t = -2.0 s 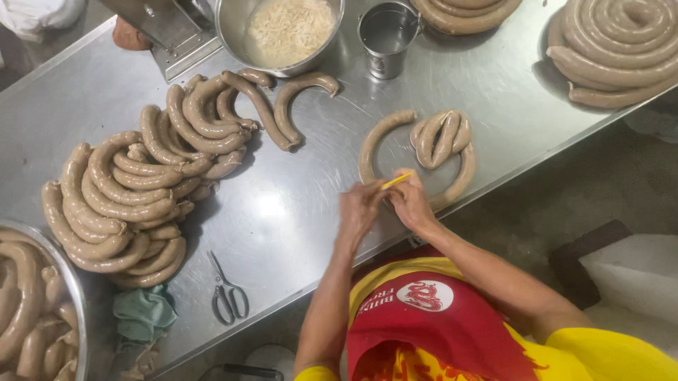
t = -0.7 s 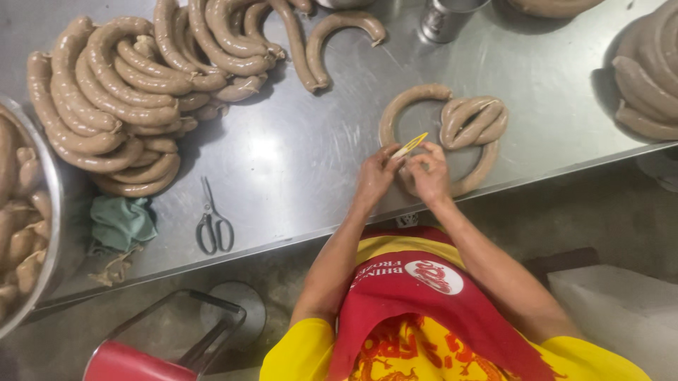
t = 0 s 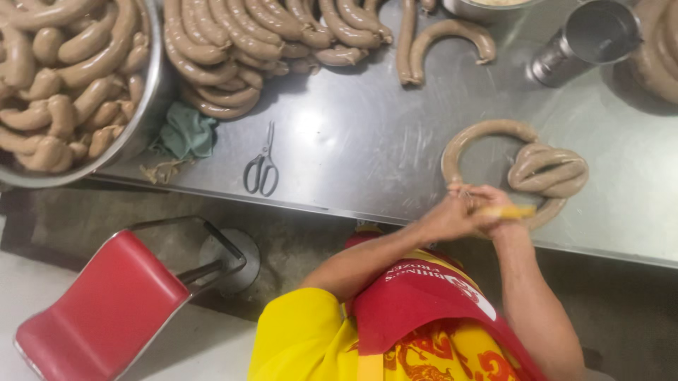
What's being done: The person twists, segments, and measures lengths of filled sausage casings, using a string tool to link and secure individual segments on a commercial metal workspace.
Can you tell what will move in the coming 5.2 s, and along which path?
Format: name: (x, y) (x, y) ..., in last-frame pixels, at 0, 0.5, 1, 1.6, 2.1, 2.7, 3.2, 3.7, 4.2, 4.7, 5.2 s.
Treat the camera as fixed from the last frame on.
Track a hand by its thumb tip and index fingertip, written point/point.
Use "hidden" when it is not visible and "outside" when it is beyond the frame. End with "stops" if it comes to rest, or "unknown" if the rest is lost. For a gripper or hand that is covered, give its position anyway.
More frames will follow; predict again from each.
yellow string needle: (502, 213) (404, 133) (436, 170) (430, 173) (242, 109) (477, 191) (383, 140) (456, 177) (427, 171) (428, 193) (391, 168)
long sausage strand: (542, 180) (549, 188) (546, 185) (548, 181) (536, 184) (566, 200) (543, 194) (556, 169) (546, 173) (540, 156) (521, 212)
left hand: (491, 221)/(492, 210) (410, 145)/(416, 145) (444, 169)/(445, 166) (435, 179)/(440, 178) (229, 104)/(245, 111) (480, 200)/(499, 180) (390, 145)/(400, 139) (456, 186)/(456, 185) (424, 176)/(424, 172) (427, 194)/(438, 185) (391, 174)/(390, 171)
right hand: (474, 186)/(456, 186) (456, 178)/(458, 178) (469, 206)/(487, 186) (445, 177)/(441, 176) (433, 151)/(436, 154) (574, 169)/(610, 163) outside (493, 189)/(490, 166) (533, 191)/(551, 176) (521, 166)/(529, 149) (480, 207)/(492, 207)

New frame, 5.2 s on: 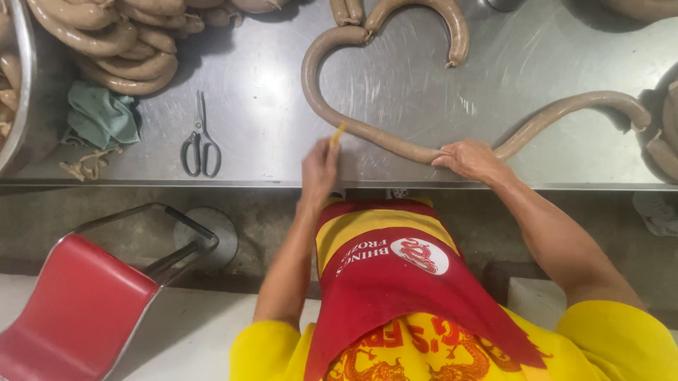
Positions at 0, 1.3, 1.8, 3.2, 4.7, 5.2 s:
yellow string needle: (335, 140) (295, 206) (278, 207) (123, 209) (380, 137) (345, 200)
long sausage strand: (471, 161) (424, 144) (422, 141) (442, 141) (434, 162) (453, 157)
left hand: (336, 146)/(335, 142) (294, 212)/(291, 206) (279, 214)/(279, 207) (159, 198)/(177, 211) (362, 150)/(363, 131) (331, 203)/(331, 196)
right hand: (432, 163)/(444, 160) (349, 158)/(361, 151) (343, 160)/(350, 143) (371, 145)/(371, 148) (359, 150)/(356, 140) (370, 139)/(366, 143)

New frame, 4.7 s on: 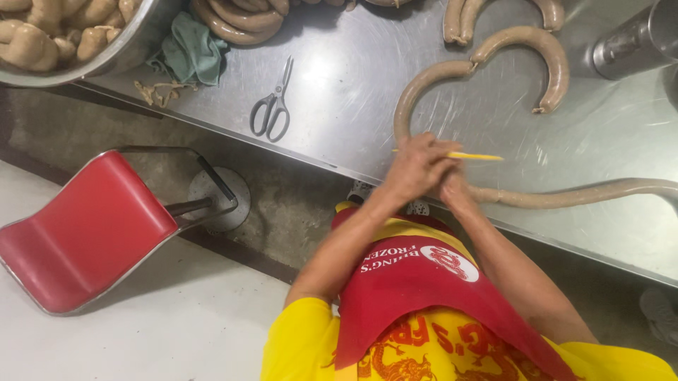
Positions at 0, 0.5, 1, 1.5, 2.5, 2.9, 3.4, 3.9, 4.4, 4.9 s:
yellow string needle: (458, 156) (393, 202) (471, 163) (373, 120) (376, 126) (419, 160) (394, 145) (332, 137) stops
black-handled scissors: (274, 104) (274, 104) (274, 104) (274, 104) (274, 104) (274, 104) (274, 104) (278, 100) (366, 178) (406, 186)
long sausage strand: (498, 197) (512, 199) (518, 194) (514, 197) (510, 205) (517, 197) (547, 196) (509, 204) (536, 192) (549, 194)
left hand: (439, 161)/(448, 143) (385, 200)/(383, 193) (459, 173)/(459, 164) (373, 143)/(374, 144) (373, 141)/(377, 148) (418, 159)/(420, 153) (395, 151)/(399, 153) (284, 112)/(273, 100) (369, 188)/(369, 170) (394, 211)/(405, 183)
right hand: (424, 160)/(425, 150) (434, 153)/(428, 156) (443, 151)/(432, 150) (438, 146)/(441, 151) (430, 154)/(432, 155) (443, 176)/(458, 152) (432, 153)/(433, 154) (431, 154)/(432, 151) (431, 166)/(422, 162) (438, 167)/(425, 159)

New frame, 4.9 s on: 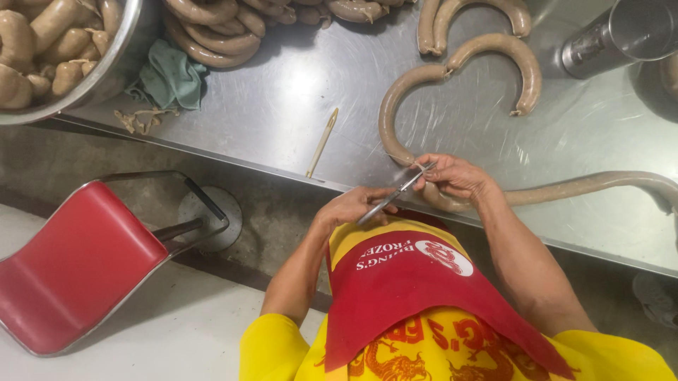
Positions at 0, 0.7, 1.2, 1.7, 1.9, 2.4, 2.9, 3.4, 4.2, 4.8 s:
yellow string needle: (322, 143) (322, 143) (319, 149) (326, 139) (327, 142) (474, 202) (473, 133) (453, 196) (361, 201) (358, 219)
black-handled scissors: (396, 193) (275, 140) (268, 126) stops
long sausage strand: (535, 195) (499, 210) (499, 210) (499, 210) (499, 210) (578, 198) (503, 199) (483, 191) (460, 186) (434, 177)
tied pair of sausage links: hidden (450, 106) (437, 158) outside outside (469, 21) stops
left hand: (385, 218)/(394, 189) (272, 156)/(265, 136) (328, 162)/(322, 150) (329, 149)/(324, 142) (330, 154)/(325, 147) (453, 203)/(469, 185) (443, 144)/(451, 123) (429, 212)/(430, 203) (357, 221)/(356, 222) (348, 233)/(350, 239)
right hand: (426, 173)/(413, 165) (440, 120)/(449, 109) (447, 130)/(435, 137) outside (438, 14)/(440, 21) (569, 208)/(581, 188) (482, 198)/(495, 198) (430, 211)/(429, 184) (436, 197)/(457, 181) (423, 177)/(425, 185)

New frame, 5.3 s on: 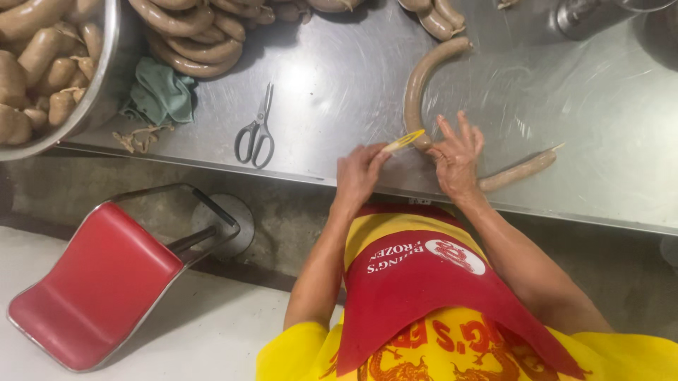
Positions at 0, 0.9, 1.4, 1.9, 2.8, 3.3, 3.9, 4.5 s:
yellow string needle: (400, 143) (387, 195) (432, 126) (408, 151) (364, 106) (472, 139) (363, 144) (264, 148)
long sausage strand: (436, 155) (426, 146) (430, 152) (430, 144) (438, 144) (436, 152) (422, 138) (382, 77)
left hand: (384, 154)/(382, 146) (380, 210)/(376, 204) (411, 135)/(418, 125) (388, 160)/(391, 151) (359, 128)/(361, 128) (445, 151)/(451, 131) (342, 113)/(345, 123) (269, 153)/(276, 158)
right hand: (430, 151)/(427, 149) (430, 141)/(425, 144) (432, 141)/(426, 144) (434, 142)/(433, 138) (434, 144)/(436, 147) (448, 156)/(452, 138) (411, 141)/(418, 143) (393, 94)/(399, 63)

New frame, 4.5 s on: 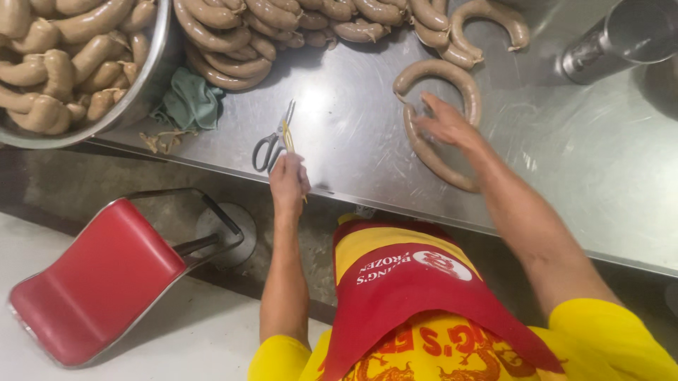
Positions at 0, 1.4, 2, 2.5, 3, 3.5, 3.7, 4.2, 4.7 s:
yellow string needle: (290, 151) (378, 188) (320, 151) (333, 264) (368, 185) (237, 225) (224, 251) (382, 175) (293, 179)
left hand: (293, 157)/(299, 162) (383, 193)/(382, 195) (318, 141)/(324, 137) (334, 268)/(335, 263) (363, 199)/(360, 189) (262, 231)/(280, 235) (251, 257)/(263, 259) (377, 189)/(376, 179) (313, 194)/(316, 185)
right hand: (416, 120)/(425, 95) (409, 190)/(414, 194) (396, 198)/(395, 205) (409, 190)/(405, 191) (410, 184)/(404, 178) (412, 175)/(409, 177) (413, 175)/(412, 179) (410, 179)/(406, 174) (419, 172)/(414, 176)

